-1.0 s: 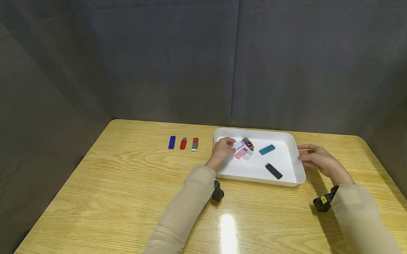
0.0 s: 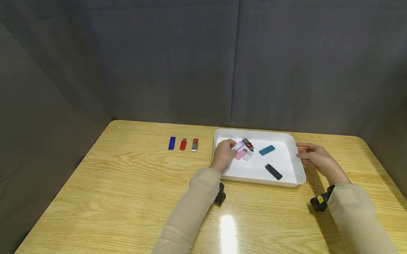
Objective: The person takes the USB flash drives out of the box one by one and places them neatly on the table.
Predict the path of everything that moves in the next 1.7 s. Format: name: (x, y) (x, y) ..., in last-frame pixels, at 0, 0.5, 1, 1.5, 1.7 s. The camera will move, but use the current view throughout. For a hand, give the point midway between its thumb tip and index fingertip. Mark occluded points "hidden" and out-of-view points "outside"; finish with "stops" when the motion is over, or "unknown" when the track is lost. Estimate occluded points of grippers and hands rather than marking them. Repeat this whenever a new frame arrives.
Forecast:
lavender and white USB flash drive: (239, 145) (239, 147) (241, 145) (242, 140) (241, 137)

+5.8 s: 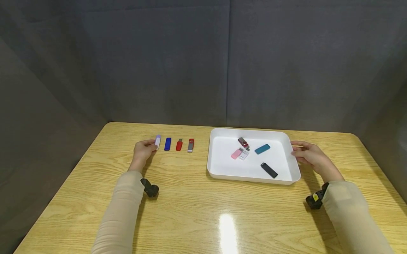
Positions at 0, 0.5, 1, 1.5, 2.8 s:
left hand: (160, 142) (160, 143) (158, 143) (157, 143) (208, 128)

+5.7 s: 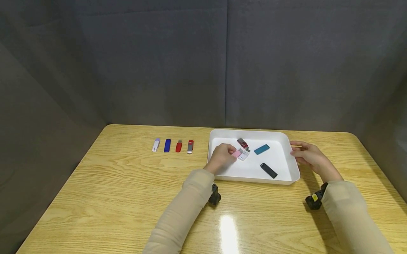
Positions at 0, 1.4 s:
pink USB flash drive: (237, 153) (234, 145)

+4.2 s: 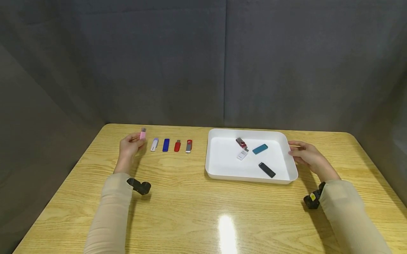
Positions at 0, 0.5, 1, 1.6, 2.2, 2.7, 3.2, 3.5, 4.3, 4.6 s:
pink USB flash drive: (142, 134) (143, 138) (142, 141) (144, 142) (144, 143) stops
left hand: (148, 137) (148, 140) (148, 142) (148, 144) (149, 144) (147, 145) (146, 145) (144, 144) (181, 131) (201, 134)

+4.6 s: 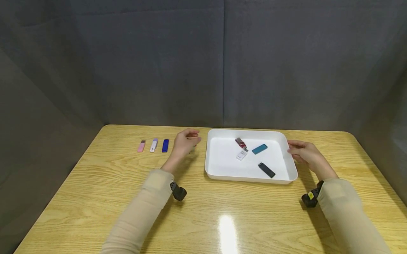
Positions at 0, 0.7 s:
left hand: (201, 135) (231, 148)

